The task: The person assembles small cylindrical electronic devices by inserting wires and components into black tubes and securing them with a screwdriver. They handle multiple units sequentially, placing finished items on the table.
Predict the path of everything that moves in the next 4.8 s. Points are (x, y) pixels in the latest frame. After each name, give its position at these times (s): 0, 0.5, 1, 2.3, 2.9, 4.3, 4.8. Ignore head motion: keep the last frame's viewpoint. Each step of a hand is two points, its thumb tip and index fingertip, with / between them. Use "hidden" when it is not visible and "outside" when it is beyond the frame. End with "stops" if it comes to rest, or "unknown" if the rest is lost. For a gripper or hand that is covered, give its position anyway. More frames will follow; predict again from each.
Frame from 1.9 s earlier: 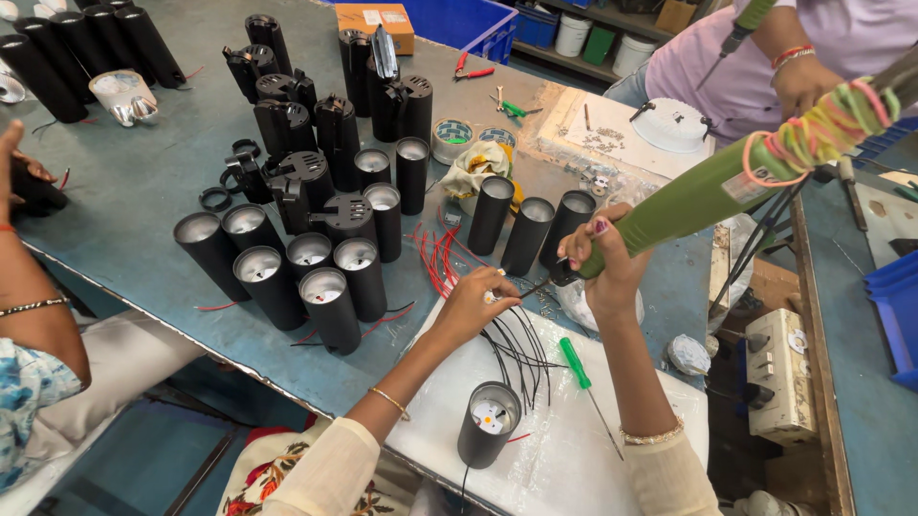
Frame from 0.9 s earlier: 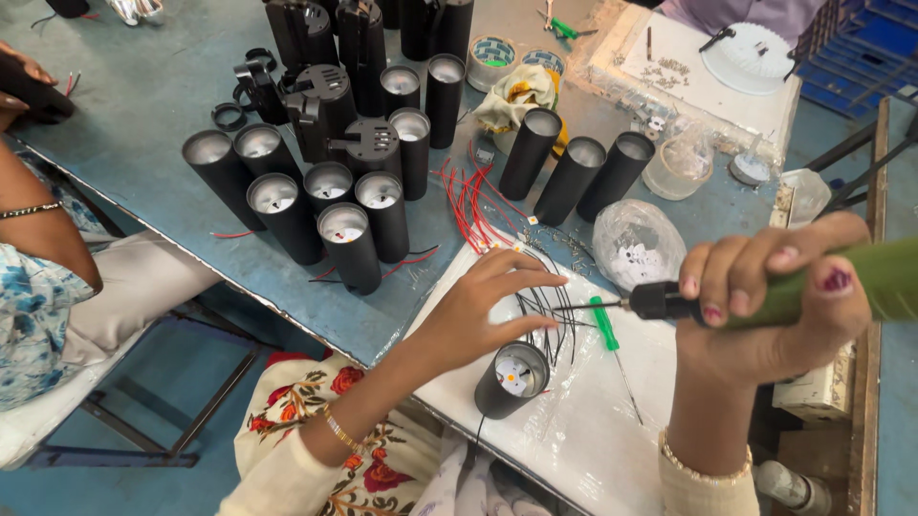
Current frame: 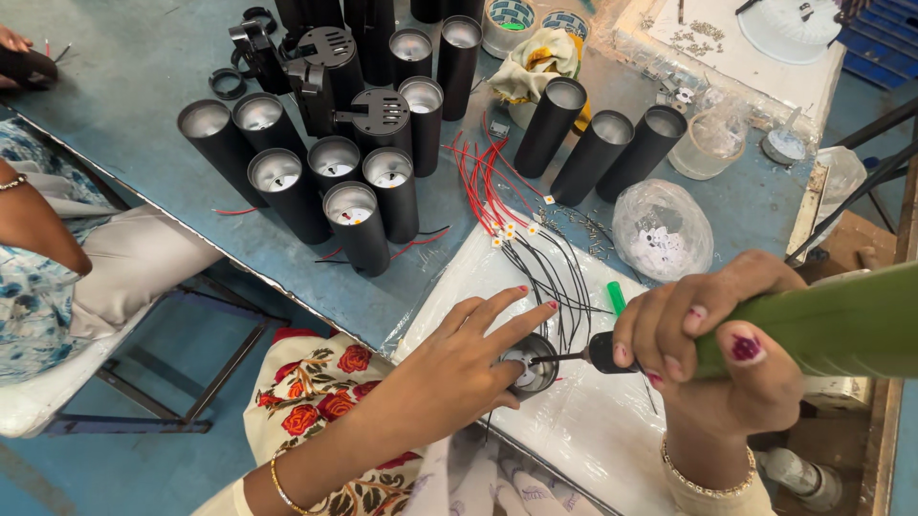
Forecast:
green electric screwdriver: (832, 328) (799, 283) (784, 268) (793, 270) (836, 292) (868, 297) (831, 288)
left hand: (511, 415)/(496, 384) (515, 420)/(500, 387) (519, 421)/(510, 376) (524, 418)/(514, 378) (532, 413)/(521, 373) (538, 427)/(534, 357) (526, 423)/(508, 380)
right hand: (743, 335)/(708, 320) (687, 300)/(660, 301) (657, 291)/(637, 300) (667, 285)/(650, 296) (733, 302)/(700, 303) (786, 303)/(744, 298) (729, 302)/(698, 303)

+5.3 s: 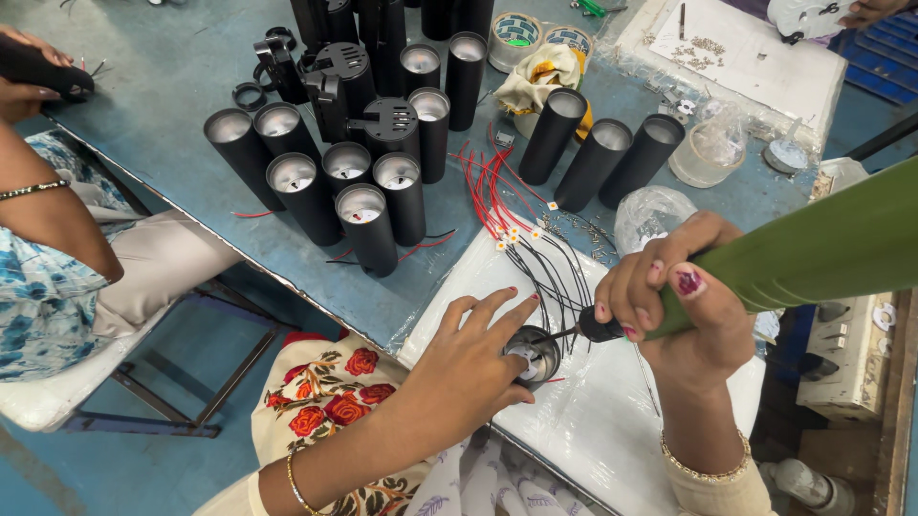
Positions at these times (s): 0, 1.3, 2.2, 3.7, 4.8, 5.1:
green electric screwdriver: (796, 258) (767, 245) (768, 244) (831, 278) (762, 143) (751, 145)
right hand: (689, 276)/(669, 283) (650, 275)/(633, 288) (637, 278)/(624, 287) (750, 293)/(711, 295) (658, 152)/(661, 157) (648, 157)/(650, 162)

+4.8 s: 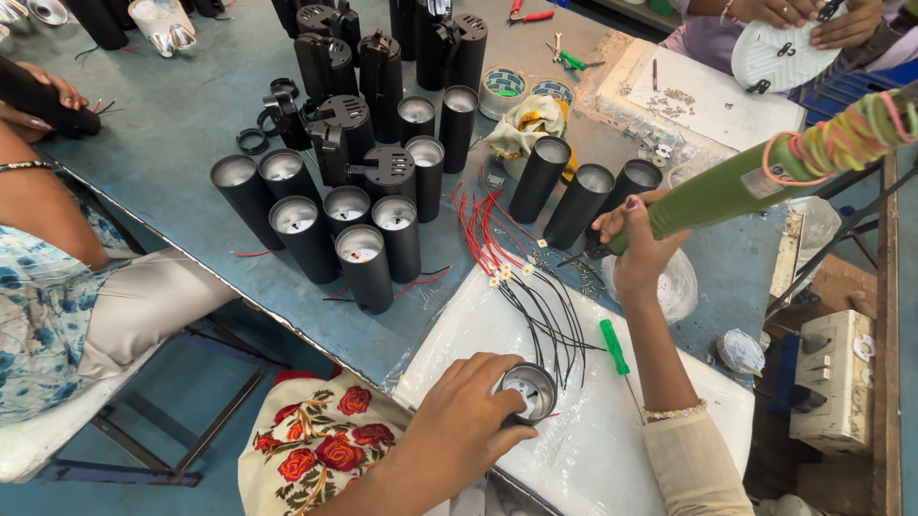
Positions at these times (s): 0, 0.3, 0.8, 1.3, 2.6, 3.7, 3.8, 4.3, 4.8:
green electric screwdriver: (724, 191) (715, 192) (754, 192) (828, 240) (826, 270) (738, 385) (734, 380) (697, 378) (698, 388)
left hand: (529, 442)/(517, 412) (532, 445)/(521, 414) (551, 438)/(525, 357) (523, 372)/(527, 332) (517, 361)/(519, 297) (524, 457)/(509, 412) (524, 456)/(508, 413) (524, 454)/(506, 416) (526, 460)/(513, 423)
right hand: (635, 198)/(637, 202) (626, 202)/(628, 207) (662, 198)/(665, 203) (751, 238)/(724, 257) (769, 267)/(731, 277) (729, 408)/(688, 395) (717, 408)/(682, 394) (654, 410)/(623, 389) (667, 410)/(635, 398)

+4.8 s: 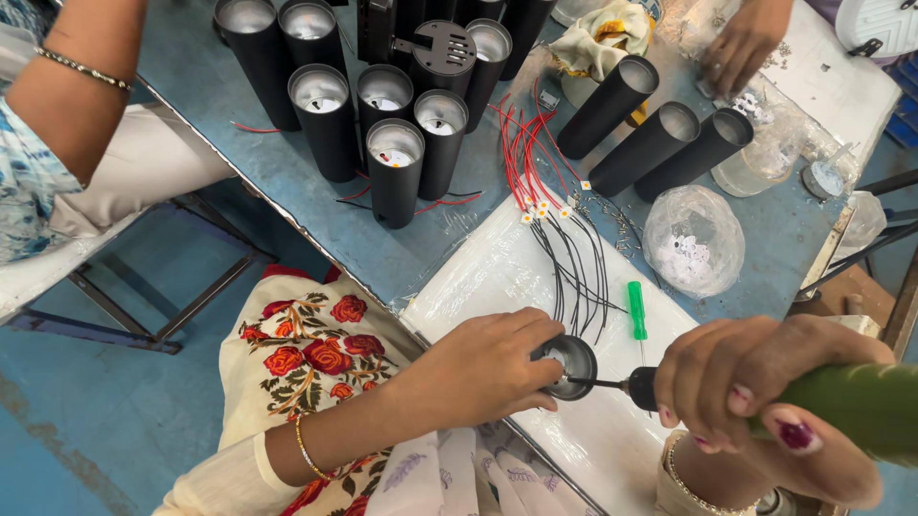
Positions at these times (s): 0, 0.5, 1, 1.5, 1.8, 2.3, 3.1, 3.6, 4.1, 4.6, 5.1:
green electric screwdriver: (853, 404) (833, 394) (848, 390) (870, 408) (884, 408) (902, 406) (902, 399) (903, 385) (877, 373) (844, 363) (821, 368)
black tube with LED and wires: (554, 367) (559, 371) (558, 368) (539, 350) (539, 350) (539, 350) (539, 350) (541, 349) (543, 351) stops
left hand: (549, 416)/(541, 376) (553, 422)/(546, 381) (552, 416)/(548, 376) (556, 382)/(551, 344) (552, 369)/(561, 341) (562, 367)/(567, 356) (567, 393)/(578, 349) (530, 395)/(525, 358) (529, 398)/(521, 370) (532, 397)/(524, 367) (542, 405)/(536, 364)
right hand: (798, 421)/(746, 395) (760, 403)/(724, 387) (782, 395)/(749, 382) outside/(866, 386) outside/(895, 381) outside/(907, 393) outside/(896, 385) (854, 387)/(809, 364) (819, 371)/(774, 348) (766, 360)/(737, 341) (724, 358)/(697, 343)

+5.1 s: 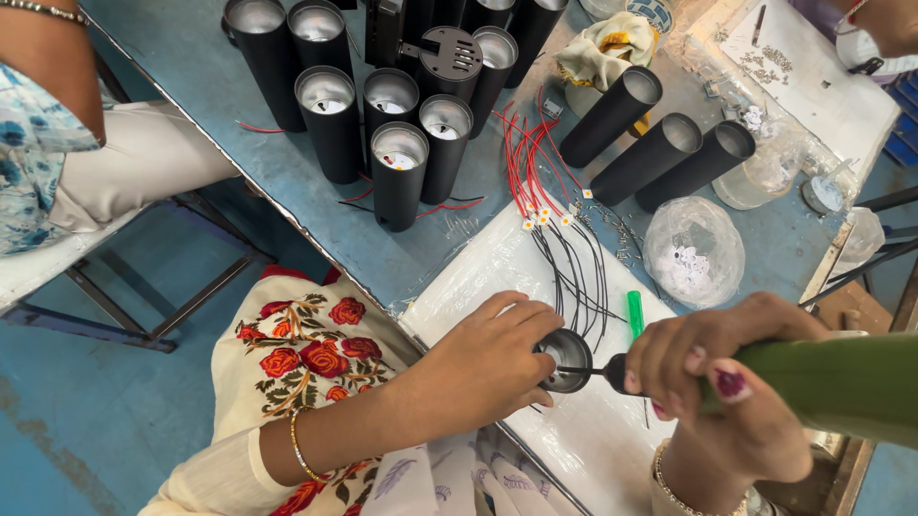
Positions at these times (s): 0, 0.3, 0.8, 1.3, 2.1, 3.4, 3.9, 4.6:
green electric screwdriver: (825, 384) (817, 382) (851, 390) (837, 378) (855, 411) (888, 429) (883, 420) (866, 415)
left hand: (543, 414)/(538, 372) (544, 411)/(538, 368) (550, 410)/(541, 375) (556, 409)/(542, 380) (545, 355)/(559, 333) (573, 377)/(571, 362) (577, 385)/(580, 346) (539, 412)/(528, 381)
right hand: (729, 372)/(702, 355) (723, 376)/(696, 362) (809, 394)/(764, 377) (766, 379)/(728, 361) outside/(859, 387) outside/(891, 403) outside/(892, 395) (909, 419)/(864, 376)

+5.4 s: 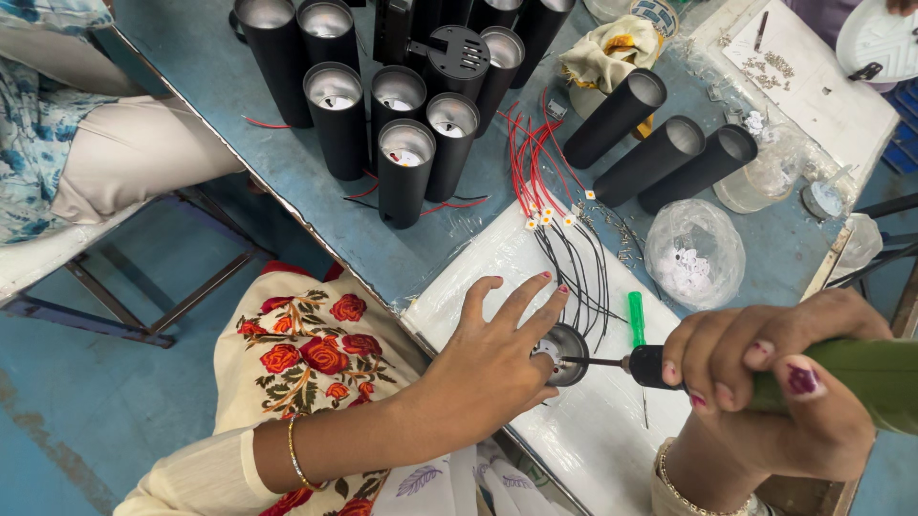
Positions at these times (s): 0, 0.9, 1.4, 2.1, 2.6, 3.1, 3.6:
green electric screwdriver: (861, 381) (912, 410) outside outside outside outside outside
left hand: (549, 406)/(523, 374) (559, 399)/(546, 367) (565, 397)/(550, 364) (567, 397)/(556, 359) (569, 397)/(555, 364) (572, 374)/(571, 342) (579, 375)/(582, 357)
right hand: (804, 379)/(764, 364) outside/(855, 364) outside outside/(910, 415) outside/(752, 366) outside outside

